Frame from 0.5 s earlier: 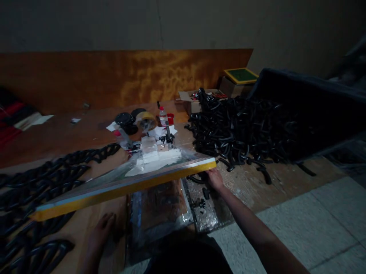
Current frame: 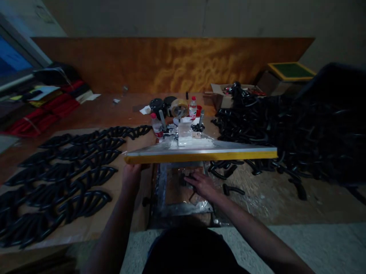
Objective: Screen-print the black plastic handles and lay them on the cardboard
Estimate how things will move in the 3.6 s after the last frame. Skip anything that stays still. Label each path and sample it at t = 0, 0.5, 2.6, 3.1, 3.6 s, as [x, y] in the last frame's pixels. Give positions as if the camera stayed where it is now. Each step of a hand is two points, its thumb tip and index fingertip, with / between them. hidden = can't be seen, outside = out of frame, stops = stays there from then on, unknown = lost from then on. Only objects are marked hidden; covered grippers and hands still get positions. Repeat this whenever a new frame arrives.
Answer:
aluminium printing screen with yellow edge: [192, 149] [191, 180] [192, 152] [193, 165] [194, 181]
black plastic handle: [186, 180] hidden hidden hidden [140, 181]
left hand: [142, 158]/[146, 159] [160, 179]/[163, 176] unknown

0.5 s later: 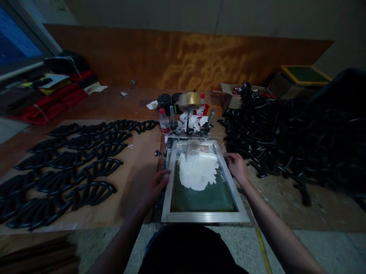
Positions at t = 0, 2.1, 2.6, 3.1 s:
aluminium printing screen with yellow edge: [199, 177] [198, 150] [199, 163] [200, 179]

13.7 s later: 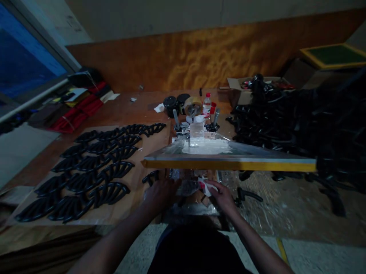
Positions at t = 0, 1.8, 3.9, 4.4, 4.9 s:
clear plastic bottle with red cap: [186, 187] [173, 123] stops
white wiping rag: [209, 188] hidden [217, 133] hidden hidden
left hand: [177, 196]/[180, 183] [187, 198]/[183, 189] unknown
right hand: [208, 186]/[203, 182] [204, 181]/[202, 178] [221, 135]/[221, 128] [241, 144]/[237, 143] [260, 149]/[259, 148]

